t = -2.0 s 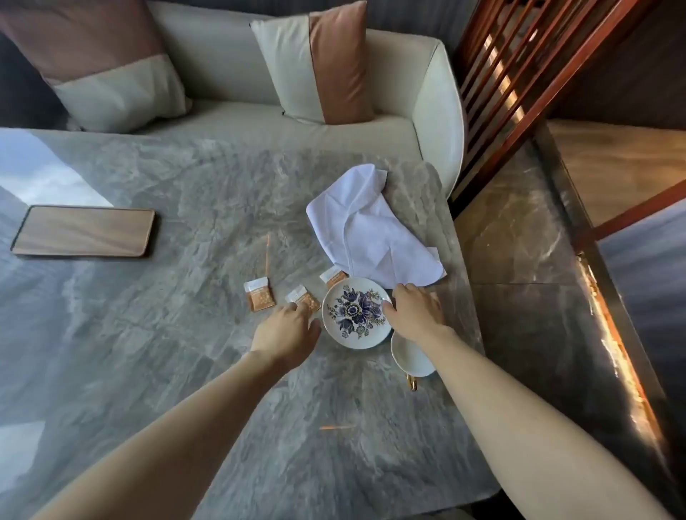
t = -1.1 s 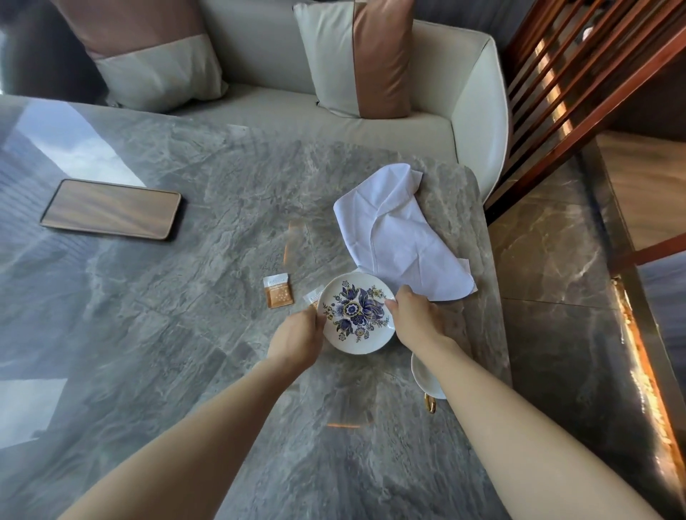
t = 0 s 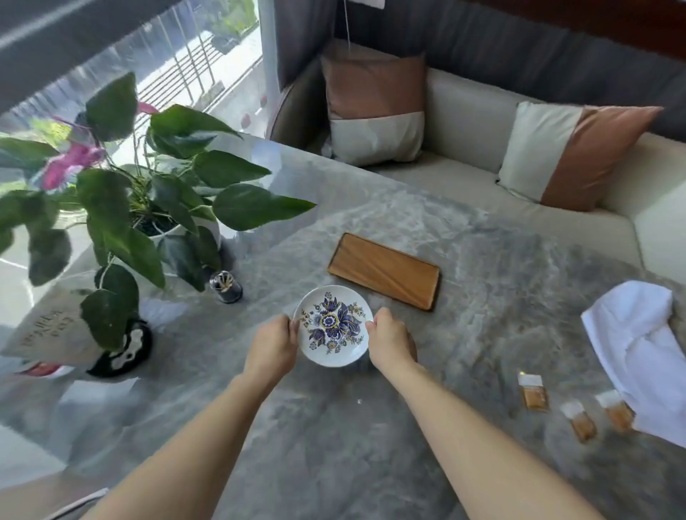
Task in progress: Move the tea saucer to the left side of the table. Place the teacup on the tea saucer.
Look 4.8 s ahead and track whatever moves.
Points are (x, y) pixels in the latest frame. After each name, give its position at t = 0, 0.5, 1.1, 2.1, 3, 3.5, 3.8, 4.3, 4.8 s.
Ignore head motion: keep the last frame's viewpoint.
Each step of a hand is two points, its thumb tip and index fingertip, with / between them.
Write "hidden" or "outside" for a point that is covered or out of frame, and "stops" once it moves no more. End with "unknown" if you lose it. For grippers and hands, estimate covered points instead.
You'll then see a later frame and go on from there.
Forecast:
floral tea saucer: (332, 325) (298, 304) (294, 293) stops
white teacup with gold handle: outside outside outside outside outside outside outside (503, 371) (362, 302)
left hand: (293, 318)/(288, 338) (260, 293)/(257, 309) (258, 300)/(258, 310) (512, 472)/(477, 413) outside/(584, 457) (617, 519)/(577, 455) (562, 474)/(524, 422) (366, 380)/(320, 355) (359, 378)/(314, 355)
right hand: (370, 320)/(377, 326) (331, 305)/(337, 306) (334, 310)/(336, 301) (569, 487)/(597, 461) outside outside outside (528, 391)/(524, 408) (385, 310)/(388, 325)

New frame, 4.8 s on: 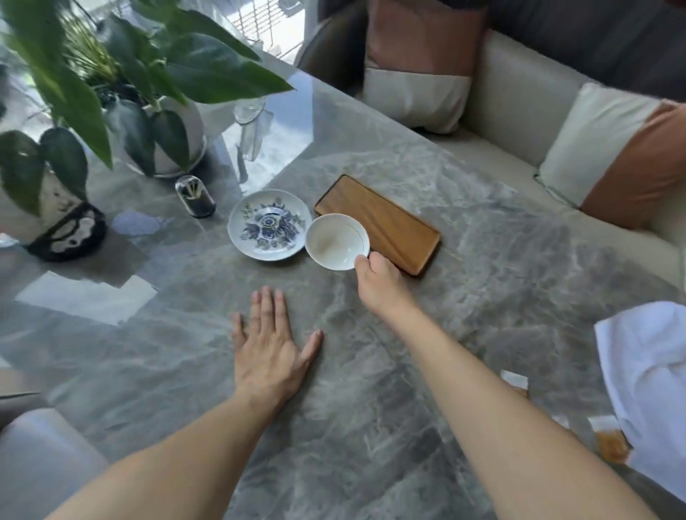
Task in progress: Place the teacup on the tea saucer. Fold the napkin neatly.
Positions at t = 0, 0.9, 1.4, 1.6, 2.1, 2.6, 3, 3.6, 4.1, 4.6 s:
white teacup with gold handle: (337, 241) (266, 213) stops
white cloth napkin: (648, 381) (648, 381) (648, 381) (648, 381) (648, 381) (648, 381) (648, 381) (674, 397) outside outside
left hand: (316, 327)/(274, 293) (314, 326)/(275, 296) (313, 325)/(274, 291) (311, 324)/(271, 291) (354, 349)/(332, 313) (553, 444)/(530, 414) (610, 470)/(589, 440) outside outside outside
right hand: (362, 256)/(361, 275) (289, 223)/(291, 239) (290, 223)/(298, 232) (317, 244)/(325, 250) (464, 360)/(469, 365) (684, 486)/outside (634, 448)/(655, 459) outside outside unknown

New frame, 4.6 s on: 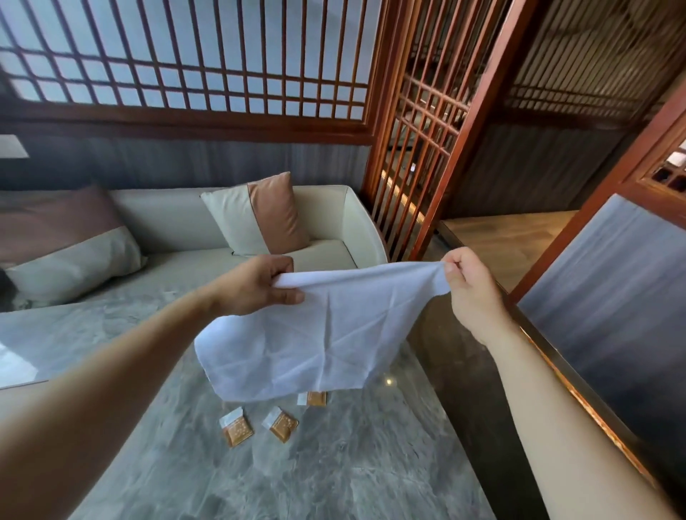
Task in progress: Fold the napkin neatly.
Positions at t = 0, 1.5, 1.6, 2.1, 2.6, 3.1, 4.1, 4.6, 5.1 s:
white cloth napkin: (316, 327) (256, 321) (255, 354) (250, 473) (253, 455) (254, 447) (249, 447) (249, 447) (225, 452)
left hand: (303, 298)/(276, 288) (67, 310)/(65, 328) (66, 369)/(70, 390) outside (129, 432)/(132, 448) (146, 416)/(145, 427) (206, 467)/(178, 441) (261, 459)/(248, 425) (248, 402)/(252, 421)
right hand: (445, 262)/(437, 263) (386, 268)/(381, 283) (384, 310)/(384, 326) (380, 450)/(375, 469) (351, 395)/(351, 408) (335, 373)/(339, 388) (313, 442)/(333, 409) (340, 445)/(359, 451) (268, 452)/(266, 448)

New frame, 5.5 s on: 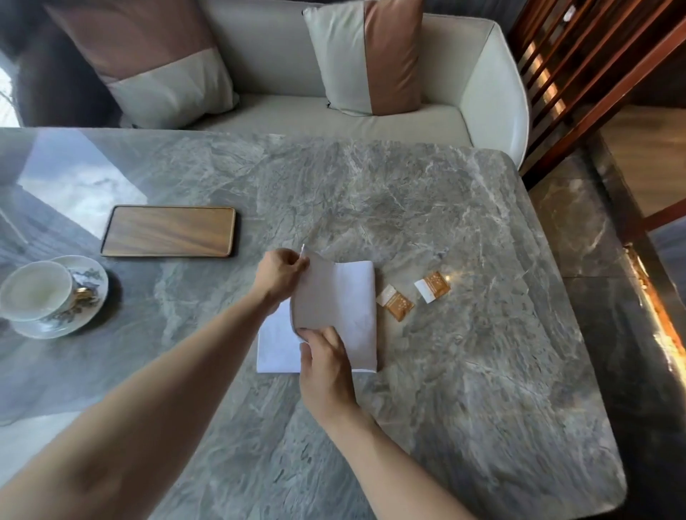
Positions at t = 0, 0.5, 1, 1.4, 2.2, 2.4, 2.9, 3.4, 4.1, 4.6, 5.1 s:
white cloth napkin: (325, 314) (317, 317) (313, 317) (313, 314) (311, 322) (312, 322) (311, 315) (309, 333) (312, 342) stops
left hand: (304, 260)/(298, 275) (273, 272)/(266, 285) (263, 274)/(264, 282) (310, 318)/(301, 286) (305, 272)/(295, 258) (301, 280)/(294, 260) (287, 261)/(270, 271) (268, 310)/(274, 303) (265, 367)/(275, 361) (307, 344)/(302, 312) (307, 351)/(293, 316)
right hand: (306, 344)/(298, 330) (270, 365)/(275, 364) (258, 369)/(264, 367) (328, 329)/(339, 300) (352, 269)/(365, 261) (349, 272)/(358, 266) (350, 274)/(351, 271) (363, 315)/(360, 307) (360, 369)/(360, 361) (334, 340)/(332, 308) (331, 350)/(348, 310)

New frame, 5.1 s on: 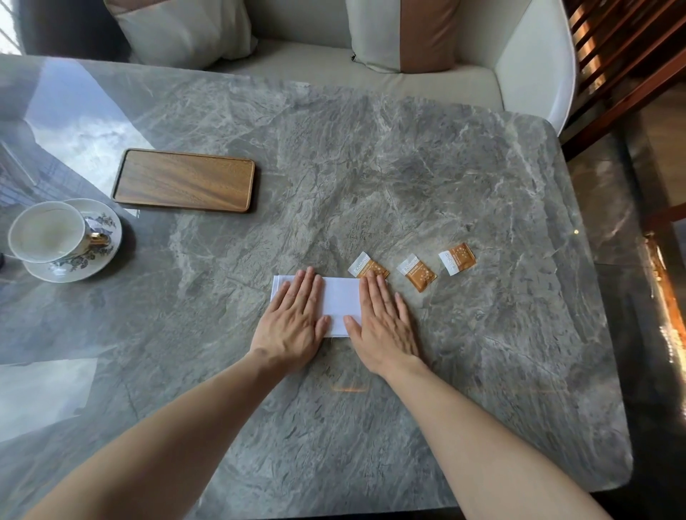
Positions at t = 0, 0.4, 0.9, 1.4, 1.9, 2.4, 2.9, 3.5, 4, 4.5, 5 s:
white cloth napkin: (334, 307) (334, 307) (330, 315) (313, 318) (293, 317) (296, 322) (296, 322) (279, 353) (164, 354) (69, 321) (79, 316)
left hand: (325, 314)/(312, 278) (336, 314)/(328, 276) (333, 327)/(318, 291) (313, 283)/(314, 308) (266, 291)/(262, 314) (286, 329)/(275, 295) (288, 331)/(276, 294) (252, 328)/(242, 357) (100, 355)/(130, 379) (1, 306)/(7, 336) (8, 308)/(13, 314)
right hand: (351, 315)/(370, 276) (373, 299)/(395, 287) (370, 307)/(385, 310) (332, 337)/(337, 318) (284, 351)/(288, 339) (311, 327)/(316, 290) (307, 333)/(320, 292) (297, 335)/(308, 328) (186, 331)/(196, 349) (76, 303)/(96, 316) (79, 312)/(97, 303)

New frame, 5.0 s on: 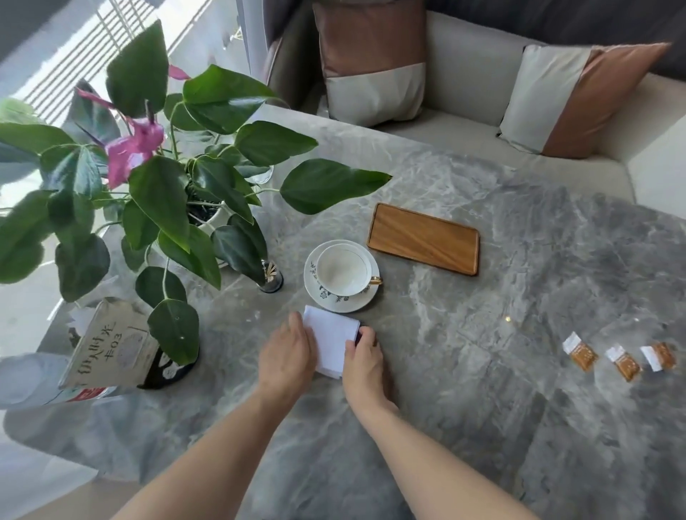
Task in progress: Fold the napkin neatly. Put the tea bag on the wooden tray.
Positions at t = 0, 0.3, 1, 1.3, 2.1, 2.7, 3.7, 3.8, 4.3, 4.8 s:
orange and white tea bag: (623, 362) (623, 362) (623, 362) (623, 362) (623, 362) (625, 363) (606, 361) (605, 363) (604, 368) (592, 364)
orange and white tea bag: (658, 357) (658, 357) (658, 357) (658, 357) (658, 357) (658, 357) (658, 357) (652, 357) (626, 361) (595, 363)
left hand: (303, 327)/(300, 332) (319, 351)/(308, 314) (386, 365)/(369, 323) (495, 385)/(465, 342) (608, 357)/(568, 345) (593, 359)/(589, 342) (604, 364)/(595, 355) (604, 366)/(596, 357) (601, 372)/(599, 363) (609, 375)/(592, 363)
right hand: (352, 342)/(360, 335) (338, 361)/(353, 324) (421, 368)/(437, 332) (533, 385)/(546, 355) (655, 373)/(654, 366) (628, 368)/(633, 363) (678, 362)/(666, 326) (675, 358)/(658, 328) (640, 363)/(652, 364) (603, 363)/(607, 360)

